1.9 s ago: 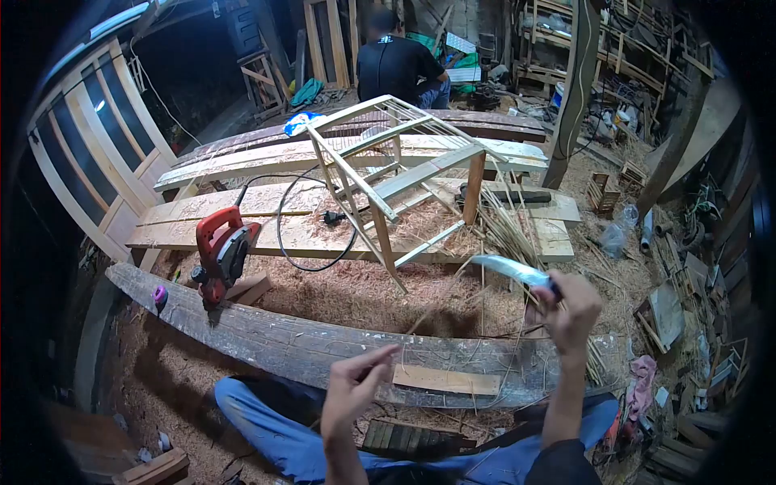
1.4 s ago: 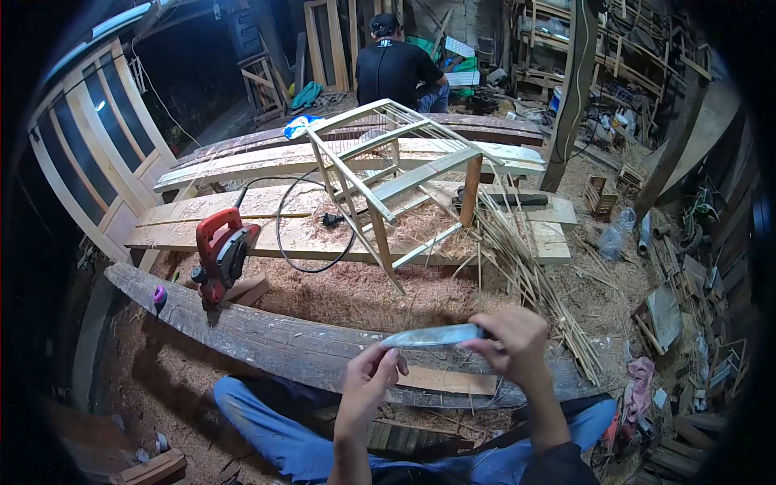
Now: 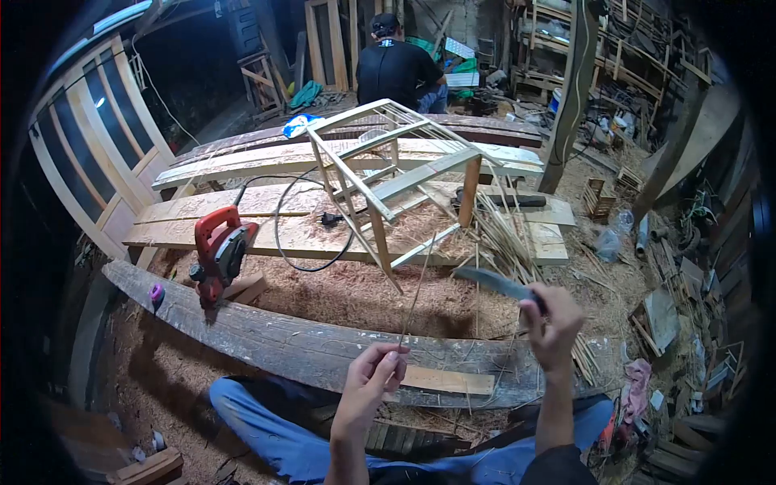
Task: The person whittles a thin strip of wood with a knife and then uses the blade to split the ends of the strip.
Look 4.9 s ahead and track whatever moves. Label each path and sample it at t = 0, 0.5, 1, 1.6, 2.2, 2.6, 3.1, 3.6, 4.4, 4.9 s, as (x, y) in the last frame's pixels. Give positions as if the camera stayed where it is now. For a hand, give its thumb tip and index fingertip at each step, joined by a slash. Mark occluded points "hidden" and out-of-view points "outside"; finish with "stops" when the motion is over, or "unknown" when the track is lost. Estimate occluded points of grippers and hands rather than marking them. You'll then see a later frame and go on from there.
knife with black handle: (507, 287) (476, 314) (445, 331) (471, 314) (456, 325) (441, 331) (409, 355) (405, 372) (413, 371) (420, 376)
thin wood strip: (413, 303) (470, 332) (479, 299) (503, 290) (492, 275) (471, 281) (450, 277) (469, 285) (465, 280) (474, 281)
left hand: (396, 351)/(405, 347) (439, 367)/(445, 362) (432, 361)/(437, 358) (430, 364)/(436, 360) (433, 363)/(443, 354) (432, 360)/(438, 348) (417, 358)/(425, 349) (422, 368)/(425, 346) (425, 364)/(428, 345) (423, 373)/(429, 352)
right hand: (518, 297)/(530, 288) (477, 324)/(485, 317) (448, 339)/(457, 332) (461, 326)/(464, 328) (447, 340)/(448, 338) (443, 342)/(448, 329) (426, 361)/(436, 339) (431, 375)/(442, 347) (439, 371)/(455, 346) (443, 376)/(455, 349)

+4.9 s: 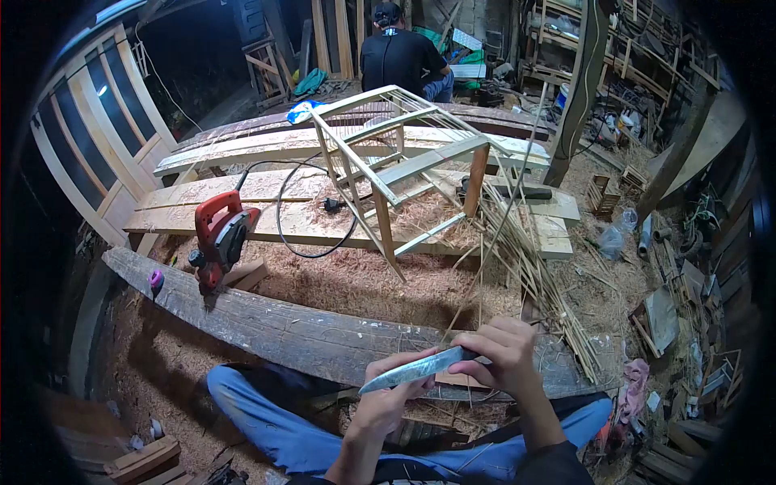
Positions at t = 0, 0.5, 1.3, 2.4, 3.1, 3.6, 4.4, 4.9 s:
knife with black handle: (423, 367) (515, 278) (413, 359) (445, 341) (494, 298) (448, 326) (480, 308) (463, 314)
thin wood strip: (480, 272) (438, 317) (456, 269) (454, 279) (439, 312) (395, 297) (463, 314) (439, 321)
left hand: (425, 365)/(433, 343) (405, 360)/(411, 337) (419, 357)/(424, 332) (421, 359)/(426, 336) (420, 356)/(428, 340) (393, 348)/(395, 322) (418, 364)/(424, 343) (418, 357)/(426, 341)
right hand: (446, 368)/(459, 340) (521, 296)/(536, 283) (436, 363)/(452, 337) (462, 345)/(483, 321) (507, 308)/(529, 294) (465, 335)/(490, 315) (494, 320)/(521, 302) (478, 322)/(503, 305)

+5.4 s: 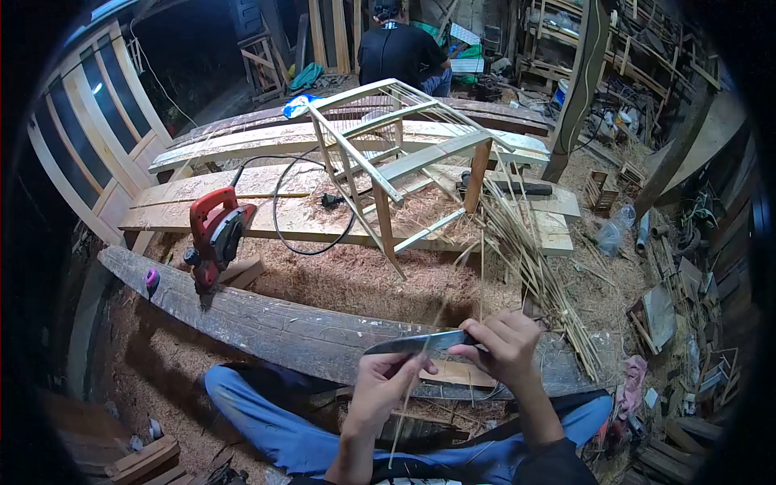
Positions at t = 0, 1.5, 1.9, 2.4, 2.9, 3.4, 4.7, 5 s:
knife with black handle: (428, 342) (421, 338) (410, 351) (429, 342) (447, 327) (425, 345) (414, 354) (413, 359)
thin wood strip: (429, 337) (428, 338) (434, 353) (440, 351) (399, 354) (448, 352) (444, 318) (456, 320)
left hand: (417, 353)/(427, 353) (423, 350)/(439, 350) (429, 353)/(442, 352) (433, 354)/(446, 357) (396, 344)/(408, 328) (443, 359)/(457, 356) (424, 360)/(438, 338) (432, 362)/(440, 339)
right hand: (447, 346)/(468, 327) (445, 345)/(459, 322) (436, 357)/(450, 332) (453, 346)/(470, 325) (465, 337)/(484, 317) (451, 351)/(468, 332) (442, 361)/(457, 335) (442, 365)/(459, 340)

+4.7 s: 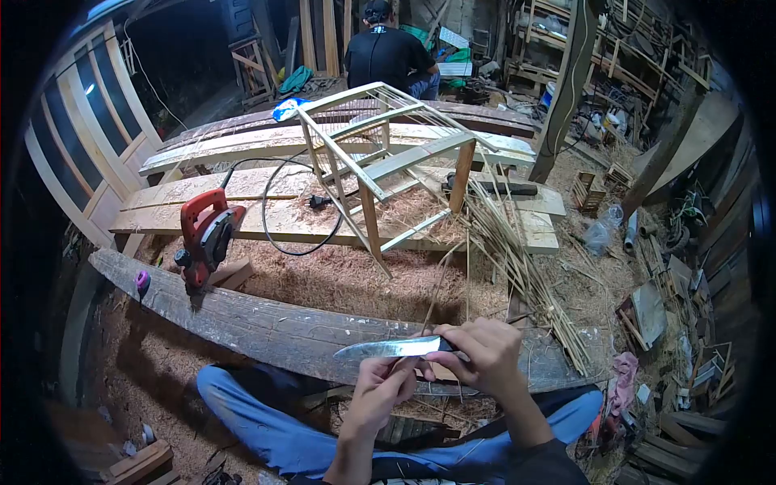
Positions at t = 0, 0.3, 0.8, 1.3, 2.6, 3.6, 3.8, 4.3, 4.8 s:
knife with black handle: (400, 348) (400, 353) (433, 328) (413, 343) (397, 353) (462, 304) (402, 351) (513, 261) (399, 353)
thin wood strip: (429, 313) (441, 314) (433, 308) (410, 306) (429, 309) (389, 311) (424, 307) (435, 313) (435, 311)
left hand: (411, 355)/(424, 333) (419, 356)/(426, 334) (411, 352)/(418, 331) (396, 345)/(404, 331) (407, 354)/(411, 329) (375, 343)/(384, 326) (401, 350)/(407, 330) (395, 365)/(405, 345) (411, 355)/(416, 329)
right hand: (428, 354)/(442, 329) (428, 359)/(444, 334) (458, 327)/(480, 311) (436, 348)/(455, 325) (423, 357)/(441, 335) (476, 311)/(496, 298) (427, 353)/(444, 331) (528, 272)/(540, 267) (425, 359)/(442, 335)

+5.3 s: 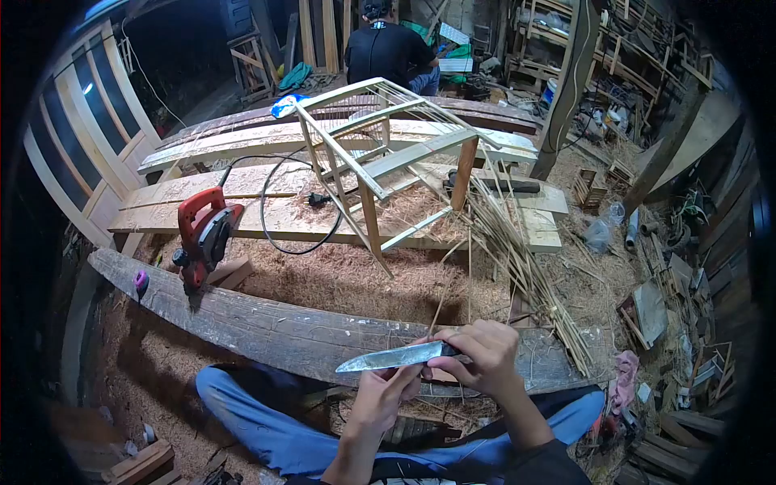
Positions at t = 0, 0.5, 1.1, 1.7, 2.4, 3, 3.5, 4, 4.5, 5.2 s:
knife with black handle: (401, 356) (422, 353) (426, 346) (430, 318) (418, 332) (413, 338) (404, 365) (416, 354) (414, 367) (391, 363)
thin wood strip: (436, 315) (445, 318) (419, 311) (409, 339) (346, 372) (337, 361) (346, 384) (335, 363) (349, 381) (343, 380)
left hand: (417, 356)/(425, 336) (419, 369)/(427, 353) (398, 353)/(404, 325) (408, 347)/(414, 337) (409, 348)/(407, 336) (405, 347)/(403, 341) (408, 349)/(407, 334) (398, 363)/(404, 348) (409, 348)/(404, 331) (402, 350)/(402, 333)
right hand: (427, 361)/(444, 335) (446, 355)/(464, 332) (447, 350)/(465, 326) (443, 331)/(461, 312) (421, 342)/(428, 326) (422, 342)/(429, 334) (423, 346)/(426, 338) (425, 355)/(423, 341) (414, 346)/(419, 345) (420, 343)/(418, 336)

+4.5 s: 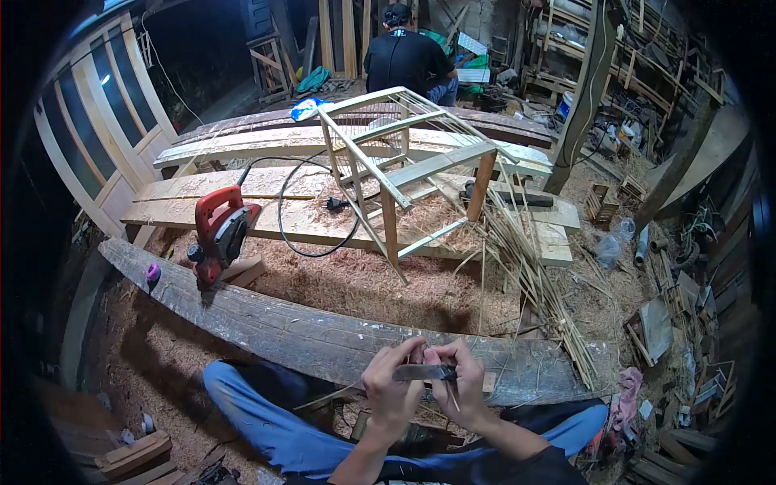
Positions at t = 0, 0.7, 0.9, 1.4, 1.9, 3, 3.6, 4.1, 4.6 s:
knife with black handle: (426, 372) (403, 368) (419, 372) (466, 322) (432, 364) (484, 319) (466, 323) (515, 282) (402, 356)
thin wood strip: (361, 383) (355, 382) (352, 369) (415, 349) (422, 348) (498, 348) (463, 346) (468, 337) (444, 313)
left hand: (422, 354)/(419, 337) (415, 355)/(416, 339) (409, 368)/(419, 353) (421, 352)/(422, 339) (410, 358)/(411, 338) (374, 328)/(379, 323) (430, 348)/(438, 344) (437, 360)/(446, 354) (415, 350)/(422, 333)
right hand: (427, 352)/(432, 351) (432, 349)/(432, 342) (451, 363)/(440, 351) (431, 349)/(419, 356) (429, 351)/(426, 340) (465, 331)/(467, 318) (454, 338)/(461, 309) (501, 303)/(501, 296) (426, 369)/(431, 317)

